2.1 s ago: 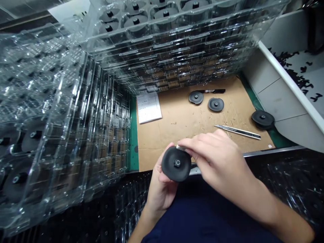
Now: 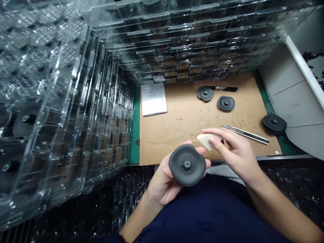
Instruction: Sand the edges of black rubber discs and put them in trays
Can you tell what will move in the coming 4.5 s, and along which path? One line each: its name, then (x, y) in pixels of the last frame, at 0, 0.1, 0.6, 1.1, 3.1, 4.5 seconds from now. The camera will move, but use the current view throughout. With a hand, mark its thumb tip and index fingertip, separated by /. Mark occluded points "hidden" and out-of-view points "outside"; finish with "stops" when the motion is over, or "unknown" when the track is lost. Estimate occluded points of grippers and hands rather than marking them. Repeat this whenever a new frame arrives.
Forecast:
cream wedge-shaped sanding sponge: (206, 140) (210, 156) (189, 147) hidden hidden (206, 136)
left hand: (169, 167)/(190, 145) (168, 164)/(188, 143) (182, 164)/(187, 142) (185, 163)/(193, 152) (192, 168)/(196, 150) (170, 158)/(193, 147)
right hand: (211, 142)/(202, 135) (211, 153)/(204, 147) (195, 150)/(181, 146) (194, 161)/(177, 165) (195, 163)/(179, 158) (208, 157)/(199, 154)

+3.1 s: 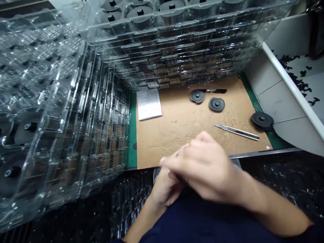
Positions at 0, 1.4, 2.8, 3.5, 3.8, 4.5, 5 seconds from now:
black rubber disc: hidden (181, 163) (184, 170) (179, 152) (177, 148) (178, 160) (187, 157)
cream wedge-shaped sanding sponge: hidden (200, 137) (168, 159) (166, 158) (162, 155) (192, 141) (193, 141)
left hand: (184, 165)/(188, 149) (164, 157)/(185, 146) (179, 171)/(184, 152) (177, 161)/(179, 145) (179, 161)/(175, 140) (160, 162)/(180, 143) (196, 172)/(162, 141)
right hand: (184, 159)/(170, 155) (202, 156)/(194, 153) (186, 153)/(175, 155) (191, 165)/(179, 156) (183, 168)/(168, 163) (199, 140)/(192, 136) (209, 152)/(202, 146)

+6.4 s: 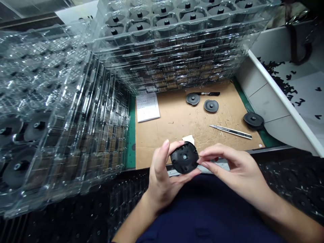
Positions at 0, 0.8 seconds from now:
left hand: (194, 172)/(165, 145) (192, 166)/(178, 153)
right hand: (206, 165)/(201, 158) (201, 158)/(206, 159)

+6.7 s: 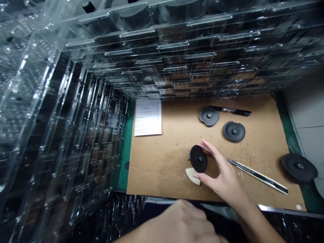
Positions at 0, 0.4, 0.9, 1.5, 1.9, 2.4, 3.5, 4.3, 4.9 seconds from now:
black rubber disc: (198, 159) (184, 171) (158, 166) (157, 163) (157, 163) (158, 163) (158, 162) (156, 164) (148, 222)
cream wedge-shaped sanding sponge: (192, 176) (192, 176) (192, 178) (167, 157) (159, 178) (163, 165) (163, 168) (195, 179) outside
left hand: outside (179, 181)/(178, 156) (154, 172)/(154, 156) (154, 170)/(152, 155) (156, 169)/(152, 155) (156, 169)/(152, 156) (155, 169)/(153, 153) (150, 170)/(151, 153) outside/(152, 198)
right hand: (195, 174)/(204, 141) (180, 193)/(185, 151) (194, 183)/(191, 170) (172, 161)/(168, 156) (167, 170)/(161, 166) (169, 167)/(164, 163) (167, 165)/(161, 160) (195, 178)/(192, 171) outside

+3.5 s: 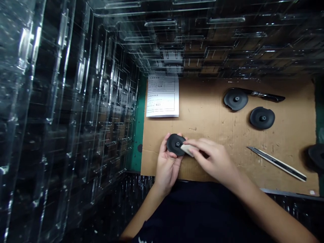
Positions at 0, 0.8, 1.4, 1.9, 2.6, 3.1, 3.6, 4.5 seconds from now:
black rubber disc: (177, 144) (175, 146) (179, 203) outside outside (201, 197) (205, 194) (211, 223)
cream wedge-shaped sanding sponge: (188, 150) (217, 163) outside outside (231, 172) (225, 163) (233, 216) outside
left hand: (175, 151)/(169, 135) (171, 152)/(167, 135) (185, 227)/(179, 179) outside/(204, 200) outside/(215, 196) (187, 204)/(194, 169) (201, 208)/(197, 169) outside/(206, 186)
right hand: (190, 147)/(182, 142) (216, 162)/(211, 155) outside outside (230, 165)/(221, 154) (223, 165)/(219, 151) (230, 210)/(220, 190) outside

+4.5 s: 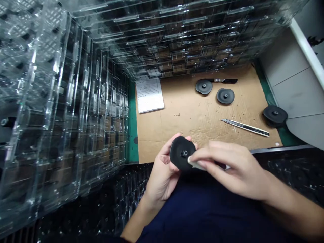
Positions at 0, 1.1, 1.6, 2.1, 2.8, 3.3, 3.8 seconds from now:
black rubber disc: (183, 154) (190, 169) (190, 163) (191, 157) (184, 153) (188, 150) hidden
cream wedge-shaped sanding sponge: (196, 163) (181, 158) (189, 142) (188, 133) (175, 149) (201, 156) (172, 155)
left hand: (185, 161)/(179, 136) (181, 169)/(184, 144) unknown
right hand: (201, 166)/(188, 165) (204, 162)/(192, 156) (199, 149)/(187, 145) (202, 138)/(189, 136) (198, 155)/(187, 146) (203, 158)/(191, 154) (193, 154)/(177, 151)

